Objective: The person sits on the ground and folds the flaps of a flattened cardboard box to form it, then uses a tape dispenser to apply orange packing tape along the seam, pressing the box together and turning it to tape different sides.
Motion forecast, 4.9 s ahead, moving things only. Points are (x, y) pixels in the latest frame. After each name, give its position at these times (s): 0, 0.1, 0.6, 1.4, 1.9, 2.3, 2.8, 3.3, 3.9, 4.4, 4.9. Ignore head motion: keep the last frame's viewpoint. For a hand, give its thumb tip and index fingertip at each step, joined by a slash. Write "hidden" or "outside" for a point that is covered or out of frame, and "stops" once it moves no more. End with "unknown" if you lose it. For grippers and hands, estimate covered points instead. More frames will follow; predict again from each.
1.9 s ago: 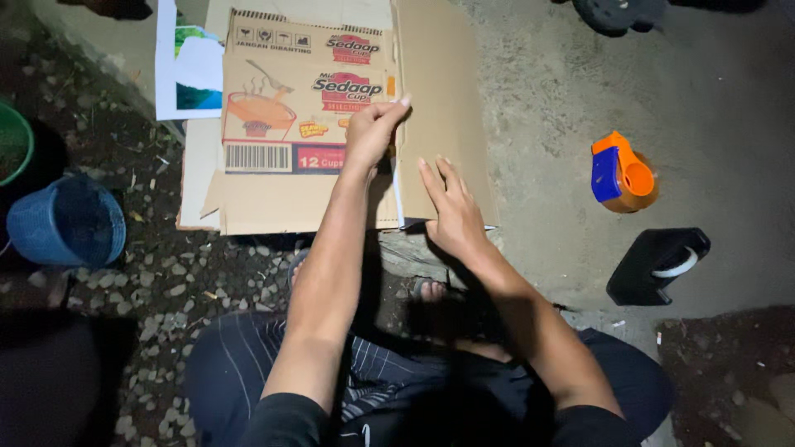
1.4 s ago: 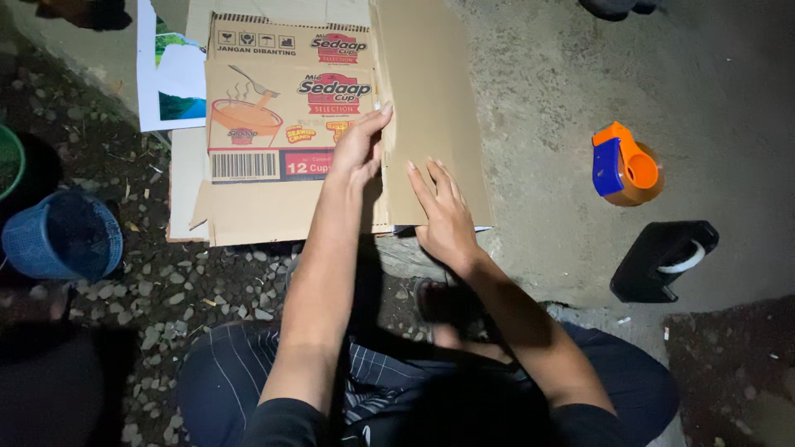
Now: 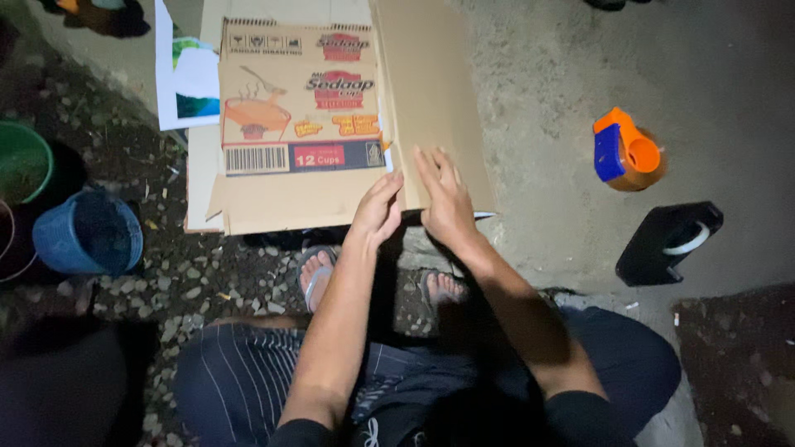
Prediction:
brown Mie Sedaap cardboard box: (358, 118) (355, 118) (357, 139) (353, 162) (346, 175) (345, 179) (351, 168) (357, 160) (365, 151) (366, 136) (364, 133)
left hand: (400, 172)/(409, 166) (394, 167)/(400, 166) (391, 63)/(393, 76) (373, 45)/(378, 49) (362, 38)/(371, 46) (365, 50)/(395, 49) (375, 86)/(373, 100) (383, 80)/(404, 75) (389, 99)/(405, 95) (394, 122)/(403, 124) (398, 136)/(405, 134)
right hand: (434, 200)/(419, 147) (433, 202)/(417, 151) (432, 229)/(415, 180) (424, 247)/(413, 208) (414, 273)/(410, 230) (410, 278)/(410, 230) (399, 310)/(423, 228) (406, 297)/(427, 221) (406, 272)/(422, 200) (408, 254)/(425, 186) (414, 237)/(432, 179)

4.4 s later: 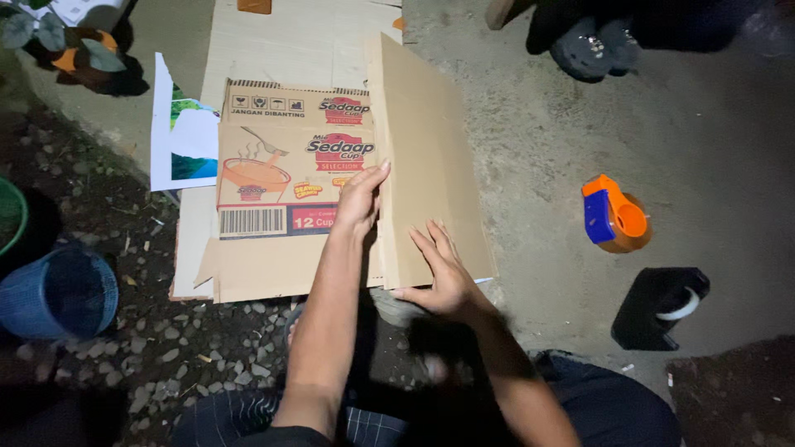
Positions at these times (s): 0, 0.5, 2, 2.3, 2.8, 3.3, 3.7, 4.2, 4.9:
brown Mie Sedaap cardboard box: (358, 180) (357, 178) (361, 171) (362, 171) (362, 169) (355, 177) (349, 189) (341, 201) (342, 199)
left hand: (384, 166)/(393, 168) (389, 180)/(396, 179) (397, 205)/(406, 193) (396, 201)/(398, 191) (411, 188)/(401, 191) (395, 152)/(367, 136) (386, 141)/(382, 149) (369, 113)/(341, 93) (366, 90)/(363, 107)
right hand: (398, 297)/(415, 230) (404, 280)/(421, 223) (405, 242)/(425, 211) (407, 240)/(426, 209) (406, 240)/(420, 208) (395, 245)/(411, 217) (385, 260)/(403, 232) (372, 283)/(389, 248) (362, 278)/(383, 244)

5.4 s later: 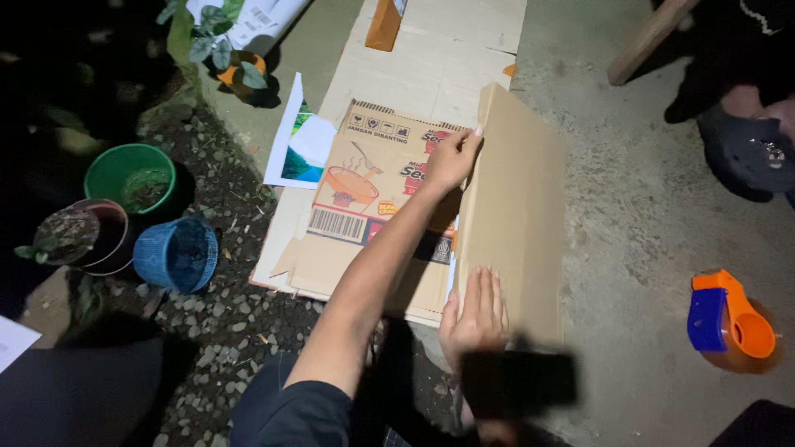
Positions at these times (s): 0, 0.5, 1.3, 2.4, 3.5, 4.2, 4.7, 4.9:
brown Mie Sedaap cardboard box: (437, 223) (451, 196) (459, 201) (503, 206) (492, 211) (478, 225) (489, 235) (488, 234)
left hand: (480, 132)/(474, 132) (460, 186)/(458, 179) (370, 187)/(338, 178) (461, 172)/(470, 145) (461, 214)/(467, 193) (436, 214)/(435, 187) (448, 201)/(461, 184) (448, 201)/(465, 186)
right hand: (456, 295)/(479, 267) (478, 275)/(496, 244) (480, 249)/(502, 204) (464, 248)/(487, 206) (463, 249)/(467, 215) (460, 250)/(481, 214) (469, 250)/(482, 206) (467, 250)/(482, 208)

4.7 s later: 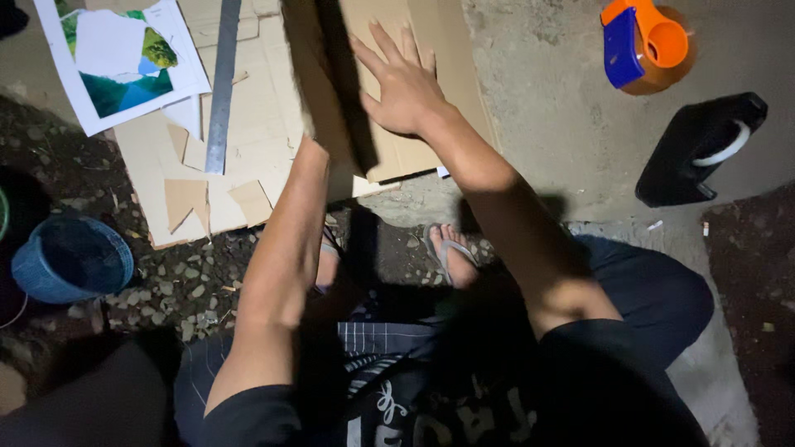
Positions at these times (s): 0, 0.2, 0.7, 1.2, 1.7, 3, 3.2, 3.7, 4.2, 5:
brown Mie Sedaap cardboard box: (379, 72) (376, 72) (379, 54) (410, 48) (400, 31) (410, 31) (345, 38) (301, 77) (310, 72) (321, 78)
left hand: (312, 53)/(320, 24) (312, 52)/(325, 24) (330, 56)/(352, 31) (350, 49)/(396, 45) (360, 10)/(396, 5) (368, 7)/outside (328, 36)/(361, 18) (264, 94)/(286, 64) (256, 92)/(272, 59) (261, 91)/(271, 54)
right hand: (365, 100)/(353, 39) (363, 102)/(355, 42) (371, 87)/(371, 34) (405, 78)/(398, 23) (369, 7)/outside (379, 12)/outside (356, 73)/(372, 14) (324, 117)/(330, 74) (314, 107)/(313, 62) (311, 99)/(298, 52)

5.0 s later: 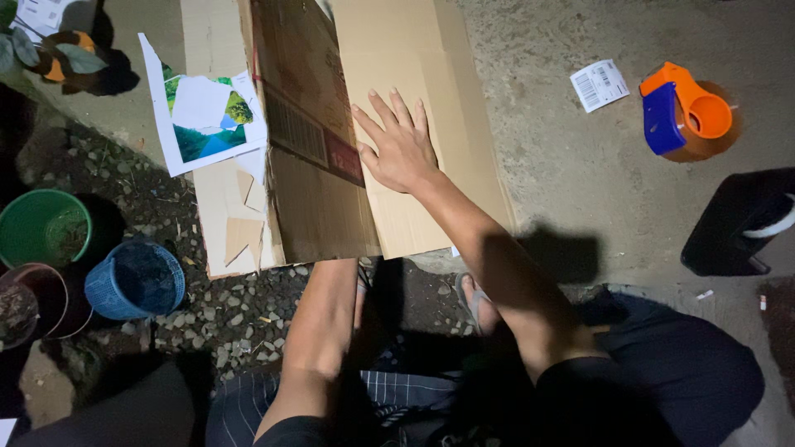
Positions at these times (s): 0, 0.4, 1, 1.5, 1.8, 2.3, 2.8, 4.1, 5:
brown Mie Sedaap cardboard box: (373, 130) (375, 132) (382, 130) (418, 118) (428, 116) (431, 122) (422, 122) (475, 25) (683, 236)
left hand: (321, 140)/(332, 109) (321, 141)/(329, 110) (324, 139)/(329, 108) (373, 131)/(357, 103) (396, 135)/(357, 104) (415, 146)/(370, 104) (408, 146)/(366, 104) (486, 135)/(459, 108) (521, 162)/(503, 99)
right hand: (362, 147)/(355, 107) (368, 146)/(360, 108) (368, 147)/(368, 104) (389, 153)/(394, 113) (421, 144)/(427, 121) (527, 100)/(487, 119) (466, 124)/(476, 146) (595, 95)/outside outside

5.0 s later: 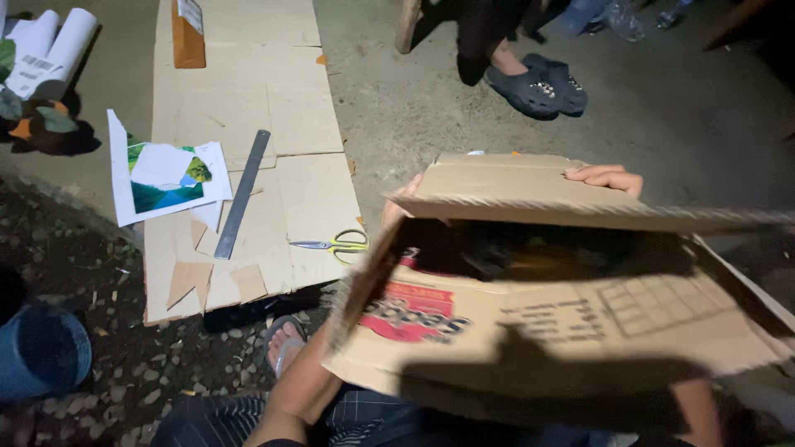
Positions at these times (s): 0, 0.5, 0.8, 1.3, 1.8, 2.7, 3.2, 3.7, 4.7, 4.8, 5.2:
brown Mie Sedaap cardboard box: (534, 273) (536, 311) (502, 306) (422, 160) (407, 166) (402, 153) (442, 284) (478, 311) (453, 269) (432, 242) (407, 182)
left hand: (426, 231)/(408, 188) (428, 304)/(425, 243) (403, 279)/(407, 242) (405, 223)/(393, 200) (393, 212)/(368, 188) (394, 229)/(385, 215) (378, 249)/(377, 221) (370, 253)/(375, 231) (391, 277)/(386, 249) (394, 279)/(387, 252) (399, 256)/(379, 232)
right hand: (571, 195)/(582, 175) (569, 242)/(559, 201) (553, 233)/(547, 212) (491, 218)/(526, 164) (460, 215)/(511, 144) (499, 203)/(518, 123) (557, 194)/(548, 147) (570, 212)/(567, 163) (584, 242)/(593, 189) (567, 239)/(569, 187) (547, 256)/(545, 166)

